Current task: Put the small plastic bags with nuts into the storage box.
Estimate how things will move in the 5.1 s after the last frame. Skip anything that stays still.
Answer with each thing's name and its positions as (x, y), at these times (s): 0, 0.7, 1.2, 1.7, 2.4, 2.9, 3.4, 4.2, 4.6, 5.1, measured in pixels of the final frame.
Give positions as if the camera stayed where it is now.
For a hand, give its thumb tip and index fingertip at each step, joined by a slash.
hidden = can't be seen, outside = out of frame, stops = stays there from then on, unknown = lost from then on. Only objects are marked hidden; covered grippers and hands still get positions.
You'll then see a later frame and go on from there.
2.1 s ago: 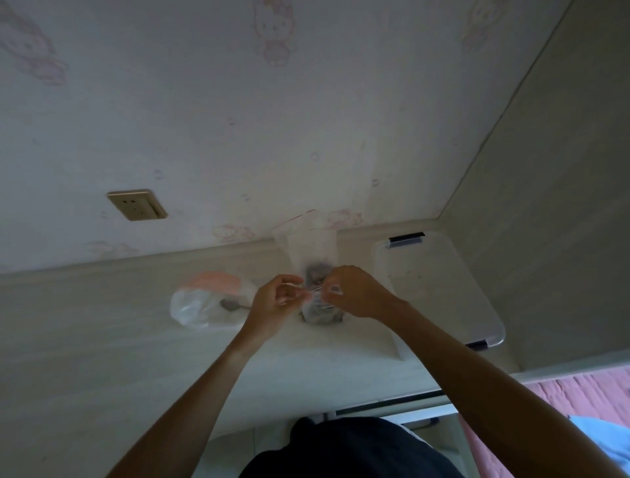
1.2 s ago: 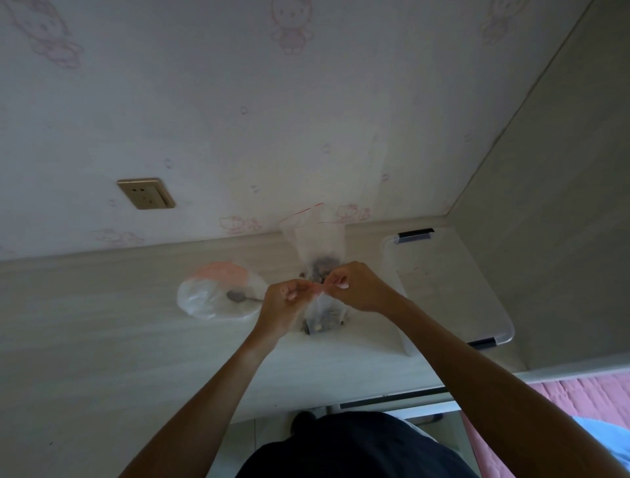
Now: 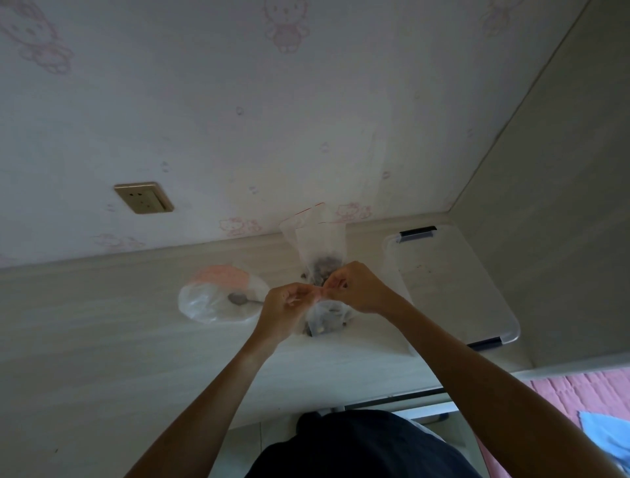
small clear zip bag of nuts: (327, 315) (327, 314) (328, 315) (328, 314) (334, 334) stops
small clear zip bag of nuts: (323, 254) (323, 254) (323, 254) (323, 254) (323, 254) (323, 254) (323, 257) (327, 280) (323, 286) (323, 298)
left hand: (317, 296)/(319, 293) (323, 294)/(322, 295) (335, 298)/(333, 296) (325, 292)/(324, 293) (303, 313)/(312, 325) (281, 283)/(297, 289) (305, 254)/(305, 251) (311, 276)/(311, 281) (312, 280)/(313, 275) (312, 282)/(315, 278)
right hand: (316, 293)/(324, 295) (336, 294)/(345, 298) (335, 295)/(342, 296) (353, 293)/(357, 292) (372, 311)/(371, 312) (357, 290)/(360, 285) (335, 242)/(350, 238) (350, 279)/(359, 278) (329, 273)/(332, 274) (324, 277)/(324, 276)

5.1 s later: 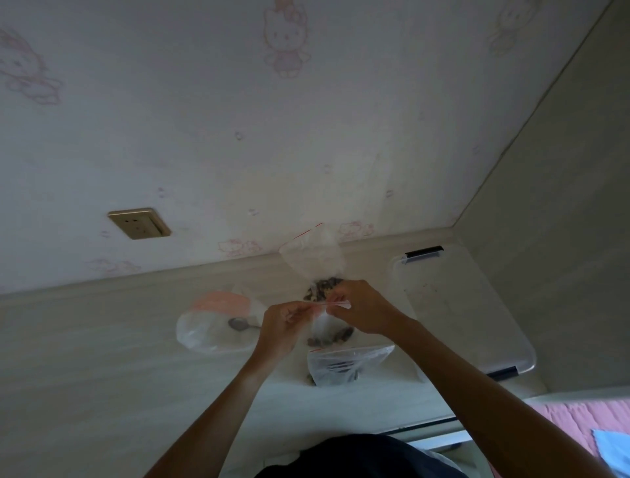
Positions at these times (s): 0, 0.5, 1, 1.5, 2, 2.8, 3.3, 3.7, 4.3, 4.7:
small clear zip bag of nuts: (329, 328) (328, 329) (326, 327) (328, 328) (330, 328) (339, 325) (345, 336) (343, 326) stops
small clear zip bag of nuts: (316, 261) (316, 261) (316, 261) (316, 261) (316, 261) (316, 261) (316, 261) (316, 261) (316, 261) (331, 261)
left hand: (317, 310)/(320, 306) (317, 306)/(319, 306) (318, 307)/(321, 309) (324, 306)/(325, 305) (333, 310)/(333, 303) (318, 309)/(317, 313) (318, 325)/(320, 326) (304, 280)/(309, 294) (292, 261)/(292, 258) (316, 259)/(319, 265)
right hand: (329, 305)/(329, 304) (322, 302)/(326, 305) (326, 300)/(328, 304) (328, 300)/(332, 305) (336, 302)/(337, 308) (368, 306)/(370, 309) (372, 323)/(378, 323) (356, 265)/(368, 284) (331, 235)/(337, 243) (347, 255)/(358, 262)

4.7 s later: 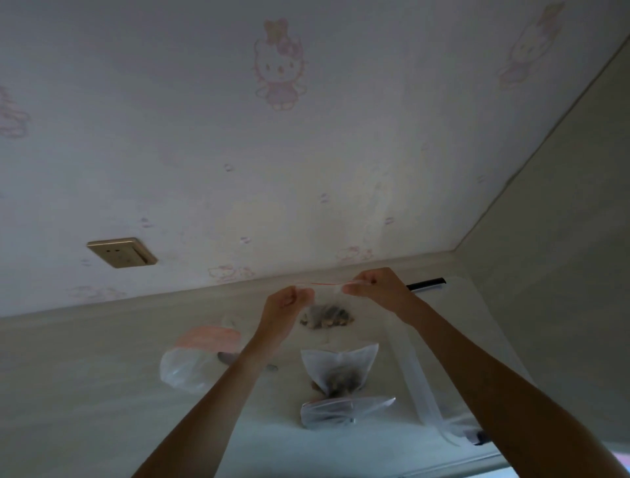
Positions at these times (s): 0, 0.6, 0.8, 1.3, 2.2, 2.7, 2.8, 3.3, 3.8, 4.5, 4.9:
small clear zip bag of nuts: (340, 412) (340, 412) (340, 412) (340, 412) (340, 412) (340, 412) (340, 412) (340, 412) (340, 412) (338, 405) (370, 395)
small clear zip bag of nuts: (326, 306) (335, 324) (335, 324) (335, 325) (328, 324) (336, 324) (335, 326) (338, 330) (340, 338) hidden hidden
left hand: (311, 292)/(313, 300) (322, 308)/(324, 306) (314, 309)/(314, 305) (320, 305)/(321, 302) (317, 306)/(316, 306) (306, 312)/(304, 314) (309, 316)/(305, 316) (327, 365)/(324, 322) (318, 339)/(323, 344) (326, 380)/(328, 378) (356, 334)/(361, 330)
right hand: (343, 289)/(355, 296) (331, 302)/(335, 304) (333, 301)/(336, 304) (327, 299)/(327, 301) (333, 296)/(332, 299) (365, 304)/(368, 307) (367, 308)/(369, 310) (356, 336)/(356, 318) (369, 336)/(361, 347) (364, 381)/(363, 380) (409, 332)/(407, 329)

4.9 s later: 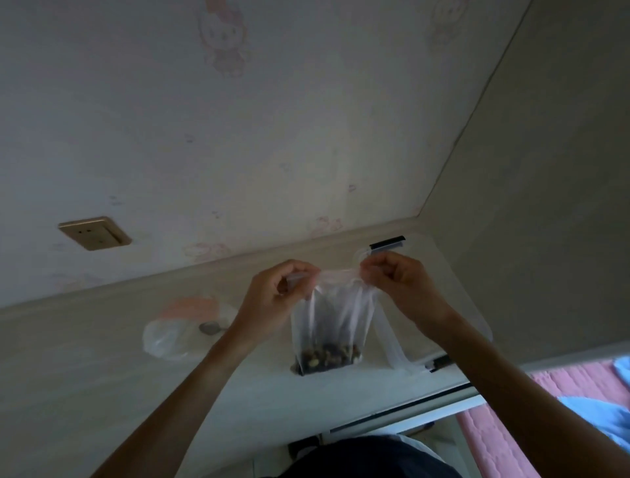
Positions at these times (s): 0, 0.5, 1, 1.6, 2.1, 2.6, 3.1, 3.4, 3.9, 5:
small clear zip bag of nuts: (330, 327) (440, 271) (419, 323) (424, 314) (414, 313) (417, 382) outside outside outside hidden
clear plastic storage box with black latches: (425, 306) (425, 306) (425, 306) (425, 306) (420, 306) (416, 372) outside outside outside hidden
left hand: (316, 277)/(319, 273) (416, 236)/(419, 237) (382, 291)/(381, 289) (400, 230)/(389, 220) (392, 238)/(374, 259) (394, 290)/(362, 303) outside outside outside unknown
right hand: (364, 275)/(360, 269) (465, 224)/(463, 217) (418, 289)/(413, 288) (472, 305)/(473, 283) (450, 340)/(442, 353) (471, 438)/(453, 468) outside outside outside unknown

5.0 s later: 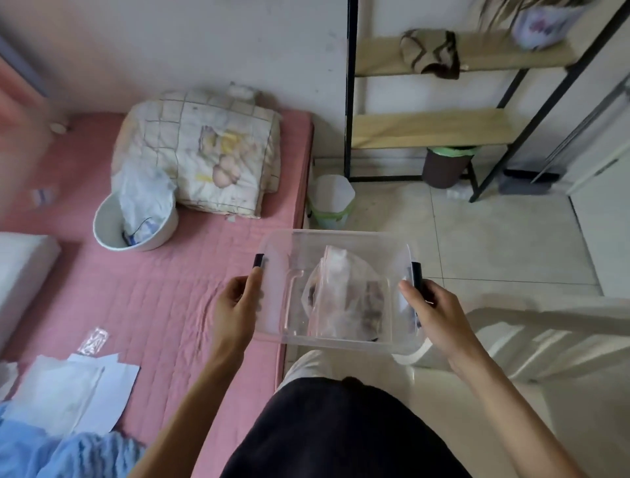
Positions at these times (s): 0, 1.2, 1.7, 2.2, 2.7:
small clear zip bag of nuts: (345, 297) (558, 157) (627, 101) outside outside
clear plastic storage box with black latches: (338, 291) (546, 162) (605, 108) outside outside
left hand: (255, 269)/(264, 287) (520, 104)/(494, 129) (562, 61)/(543, 89) outside outside
right hand: (402, 284)/(417, 309) (608, 177)/(588, 199) outside outside outside

